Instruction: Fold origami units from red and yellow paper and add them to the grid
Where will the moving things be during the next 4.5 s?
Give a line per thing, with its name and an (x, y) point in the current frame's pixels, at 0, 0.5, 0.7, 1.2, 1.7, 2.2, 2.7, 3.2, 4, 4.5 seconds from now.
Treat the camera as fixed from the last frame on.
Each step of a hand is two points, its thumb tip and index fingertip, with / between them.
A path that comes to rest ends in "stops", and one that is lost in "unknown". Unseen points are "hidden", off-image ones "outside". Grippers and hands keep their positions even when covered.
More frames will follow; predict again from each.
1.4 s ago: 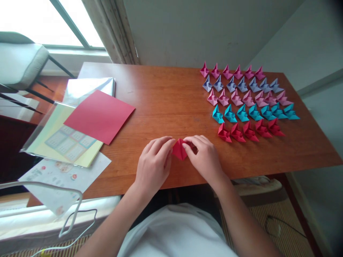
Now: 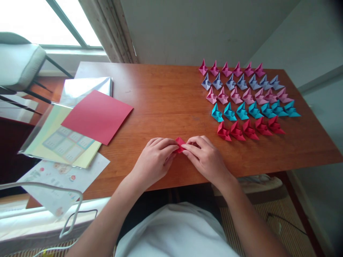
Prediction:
left hand: (174, 152)/(181, 150) (176, 149)/(182, 148) (174, 145)/(180, 141) (174, 143)/(178, 142) (171, 142)/(173, 143) (170, 146)/(169, 150) (171, 146)/(170, 150) (172, 145)/(169, 150) (167, 148)/(168, 151) (170, 150)/(169, 153)
right hand: (185, 152)/(180, 147) (186, 148)/(181, 149) (186, 146)/(181, 146) (185, 143)/(182, 145) (183, 144)/(182, 145) (183, 143)/(182, 146) (184, 144)/(183, 145) (183, 144)/(182, 146) (185, 147)/(181, 149) (187, 152)/(183, 155)

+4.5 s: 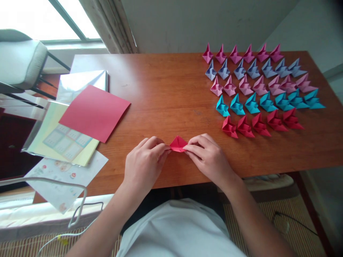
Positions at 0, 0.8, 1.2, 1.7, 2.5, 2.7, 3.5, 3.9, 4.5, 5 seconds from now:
left hand: (169, 148)/(169, 150) (170, 146)/(169, 149) (169, 147)/(169, 150) (168, 149)/(166, 153) (174, 141)/(178, 134) (175, 141)/(178, 135) (176, 141)/(175, 143) (176, 152)/(179, 148) (180, 170)/(183, 154) (190, 181)/(181, 153)
right hand: (188, 150)/(183, 153) (187, 144)/(187, 148) (186, 143)/(188, 148) (186, 143)/(187, 148) (185, 141)/(189, 148) (185, 142)/(189, 146) (177, 138)/(181, 140) (177, 139)/(177, 142) stops

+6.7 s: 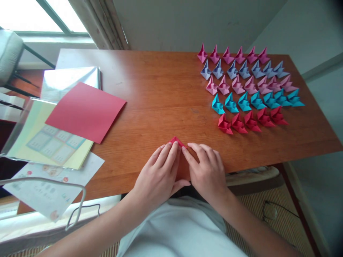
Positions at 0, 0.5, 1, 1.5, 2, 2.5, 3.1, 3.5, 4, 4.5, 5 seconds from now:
small folded red origami paper: (176, 143) (175, 145) (176, 141) (176, 140) (176, 136) (174, 137) (175, 137) (177, 141) (175, 134) (175, 134) (172, 135)
left hand: (191, 183)/(181, 149) (170, 175)/(166, 149) (172, 143)/(175, 134) (170, 140)/(174, 138) (175, 141)/(173, 140) (177, 141)/(174, 141) (178, 141)/(175, 142) (177, 140)/(176, 143) (174, 136)/(173, 139) (178, 141)/(173, 140) (170, 134)/(172, 137)
right hand: (190, 160)/(182, 147) (191, 159)/(182, 149) (187, 145)/(180, 141) (186, 142)/(183, 143) (188, 137)/(187, 137) (187, 134)/(185, 137) (189, 133)/(186, 137) (182, 139)/(183, 144) (176, 143)/(178, 150) (176, 144)/(183, 153) (178, 137)/(180, 148)

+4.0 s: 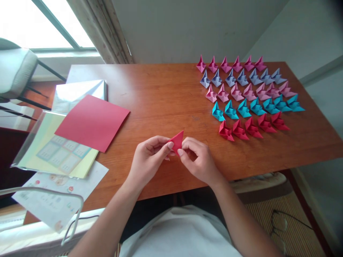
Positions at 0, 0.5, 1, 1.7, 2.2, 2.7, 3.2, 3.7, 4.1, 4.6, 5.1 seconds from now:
small folded red origami paper: (177, 142) (177, 142) (174, 143) (181, 144) (174, 142) (174, 145) (173, 146) (173, 145) (176, 144) (177, 150) (177, 151)
left hand: (176, 144)/(175, 146) (180, 149)/(175, 148) (172, 142)/(174, 145) (180, 153)/(180, 136) (170, 150)/(176, 131) (171, 149)/(176, 136) (173, 147)/(175, 140) (181, 154)/(177, 148) (178, 150)/(176, 156) (180, 154)/(179, 161) (180, 156)/(179, 162)
right hand: (179, 151)/(181, 158) (179, 152)/(185, 161) (180, 145)/(182, 156) (178, 148)/(176, 144) (181, 146)/(173, 140) (182, 148)/(173, 139) (181, 148)/(171, 146) (176, 147)/(177, 145) (180, 146)/(181, 145) (178, 148)/(179, 154) (177, 148)/(179, 154)

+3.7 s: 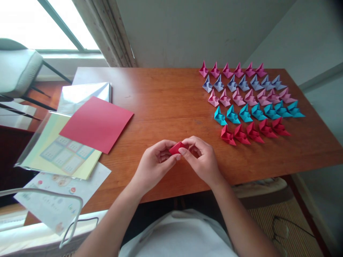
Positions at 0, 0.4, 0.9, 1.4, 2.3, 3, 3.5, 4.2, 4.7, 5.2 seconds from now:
small folded red origami paper: (177, 148) (179, 147) (181, 153) (180, 155) (178, 147) (182, 153) (178, 150) (178, 148) stops
left hand: (185, 158)/(181, 151) (182, 153)/(180, 159) (184, 157)/(182, 164) (184, 159)/(182, 165) (184, 152)/(178, 158) (185, 157)/(184, 162) (174, 149)/(176, 150) (172, 160)/(178, 152) (175, 155)/(180, 150) (175, 148)/(177, 150)
right hand: (179, 150)/(180, 148) (183, 149)/(184, 148) (181, 151)/(183, 157) (180, 151)/(183, 157) (180, 151)/(177, 150) (183, 149)/(182, 153) (183, 147)/(178, 147) (180, 158)/(179, 154) (181, 152)/(179, 154) (182, 148)/(180, 150)

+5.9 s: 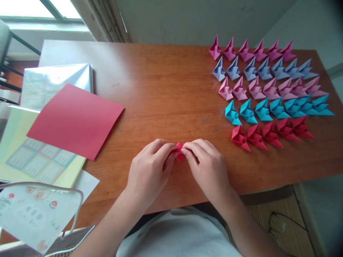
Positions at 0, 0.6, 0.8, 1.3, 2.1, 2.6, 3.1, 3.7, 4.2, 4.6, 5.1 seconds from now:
small folded red origami paper: (180, 151) (181, 151) (181, 152) (181, 153) (182, 150) (180, 148) (187, 148) (187, 149) (185, 152) (186, 155) (188, 153)
left hand: (174, 151)/(177, 150) (172, 157)/(175, 156) (173, 156)/(175, 155) (173, 153)/(175, 157) (182, 153)/(184, 147) (186, 153)/(182, 143) (187, 156)/(185, 149) (191, 162)/(185, 154) (195, 164)/(187, 161) (196, 166)/(188, 166) (195, 167)/(187, 165)
right hand: (184, 150)/(183, 152) (189, 157)/(186, 158) (190, 157)/(186, 159) (189, 152)/(188, 157) (191, 154)/(186, 154) (189, 152)/(189, 148) (190, 151)/(188, 137) (185, 151)/(183, 148) (187, 151)/(186, 154) (189, 151)/(187, 159) (187, 154)/(187, 160)

